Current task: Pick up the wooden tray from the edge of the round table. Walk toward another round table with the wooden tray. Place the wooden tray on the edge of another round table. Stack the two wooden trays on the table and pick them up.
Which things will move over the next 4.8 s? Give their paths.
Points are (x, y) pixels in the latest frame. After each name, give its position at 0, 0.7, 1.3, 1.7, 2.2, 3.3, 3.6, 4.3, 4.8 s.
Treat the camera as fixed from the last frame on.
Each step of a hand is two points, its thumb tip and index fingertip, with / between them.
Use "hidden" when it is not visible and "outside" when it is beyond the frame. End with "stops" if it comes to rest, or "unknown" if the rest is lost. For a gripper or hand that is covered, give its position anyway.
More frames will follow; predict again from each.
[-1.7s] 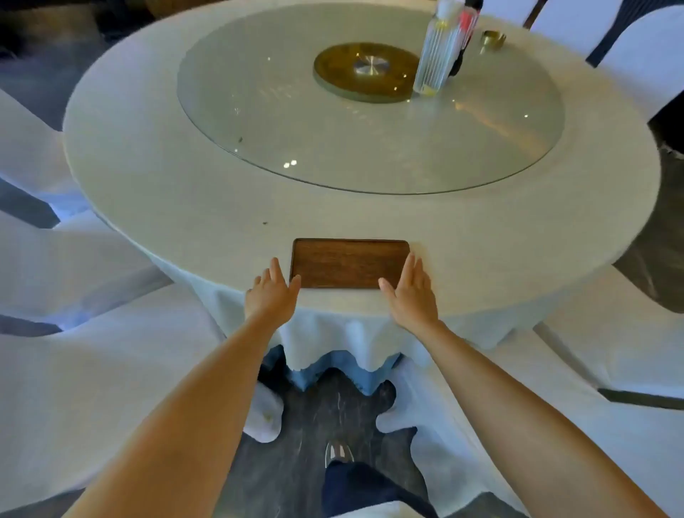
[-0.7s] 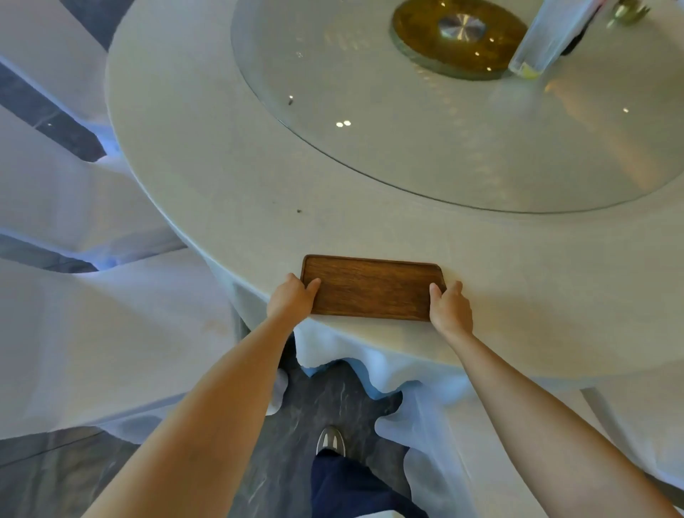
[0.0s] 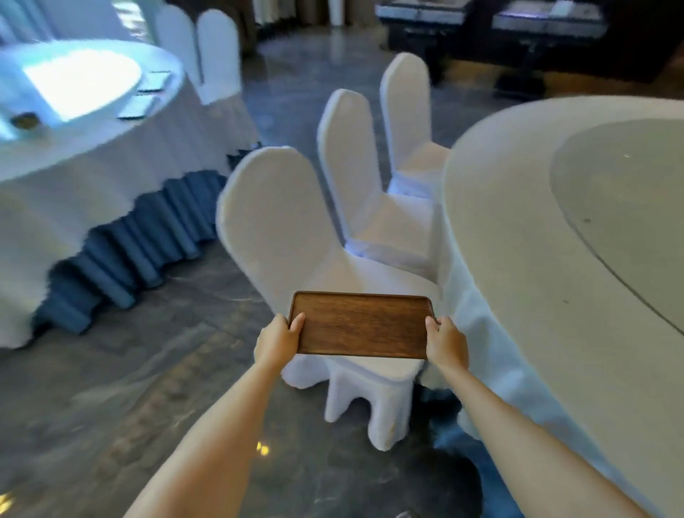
dark wooden tray: (362, 325) (10, 343) (51, 182) (98, 142) (121, 92) (148, 95) (144, 99) (143, 100) (147, 90)
left hand: (298, 312)/(287, 335) outside outside (44, 153)/(55, 168) (80, 101)/(90, 116) (130, 114)/(141, 123) (131, 120)/(142, 126) (131, 120)/(143, 128) (134, 96)/(137, 102)
right hand: (430, 317)/(430, 328) (121, 297)/(132, 306) (123, 162)/(127, 172) (149, 129)/(154, 138) (159, 82)/(162, 90) (157, 86)/(163, 94) (152, 94)/(157, 96) (153, 97)/(155, 97) (148, 84)/(151, 86)

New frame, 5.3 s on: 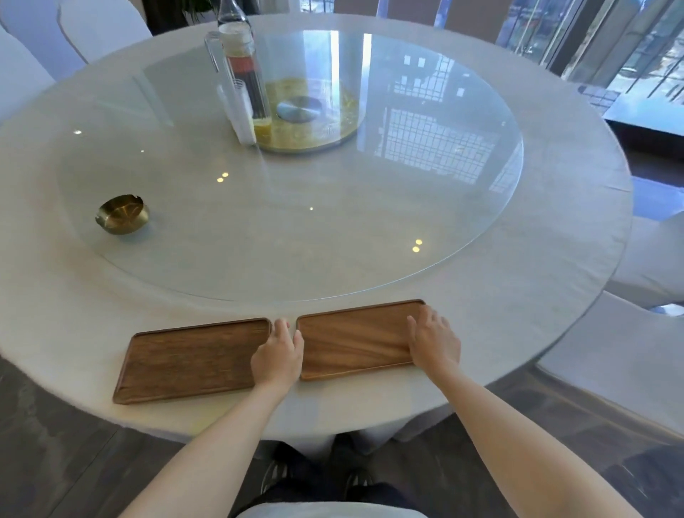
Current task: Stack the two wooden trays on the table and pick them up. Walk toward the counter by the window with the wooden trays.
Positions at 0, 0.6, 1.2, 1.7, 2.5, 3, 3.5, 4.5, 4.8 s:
light brown wooden tray: (360, 339) (365, 336) (268, 322) (212, 353) (205, 359) (211, 358) (220, 356) (632, 462) outside
left hand: (294, 329)/(283, 328) (302, 329)/(290, 340) (185, 314)/(182, 326) (130, 347)/(129, 355) (122, 353)/(122, 361) (147, 350)/(136, 364) (166, 346)/(156, 370) (599, 396)/(541, 385) outside
right hand: (413, 315)/(422, 313) (441, 331)/(435, 343) (343, 314)/(339, 324) (277, 333)/(284, 347) (267, 340)/(274, 352) (263, 338)/(279, 354) (267, 343)/(281, 363) outside outside

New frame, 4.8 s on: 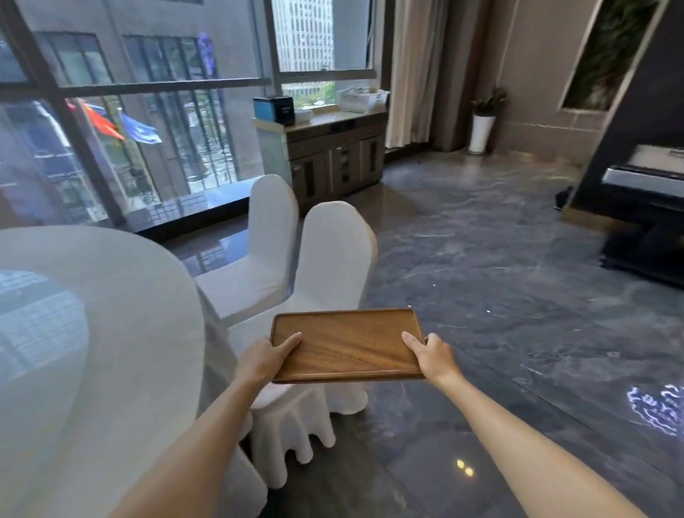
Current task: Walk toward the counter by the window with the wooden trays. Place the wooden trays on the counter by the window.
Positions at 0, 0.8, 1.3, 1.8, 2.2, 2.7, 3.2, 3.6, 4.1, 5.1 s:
light brown wooden tray: (347, 344) (413, 205) (424, 173) (405, 162) (393, 137) (381, 127) (365, 123) (353, 115) (340, 111) (317, 115)
left hand: (301, 331)/(286, 359) (388, 193)/(376, 207) (404, 167)/(393, 180) (390, 158)/(383, 170) (379, 133)/(373, 143) (371, 124)/(366, 133) (356, 121)/(352, 128) (344, 113)/(341, 120) (333, 110)/(333, 114) (310, 114)/(308, 120)
right hand: (403, 330)/(419, 351) (448, 200)/(454, 215) (450, 165)/(454, 177) (424, 155)/(428, 163) (409, 132)/(413, 138) (393, 122)/(396, 128) (375, 118)/(378, 124) (362, 111)/(365, 115) (346, 107)/(348, 113) (323, 112)/(326, 115)

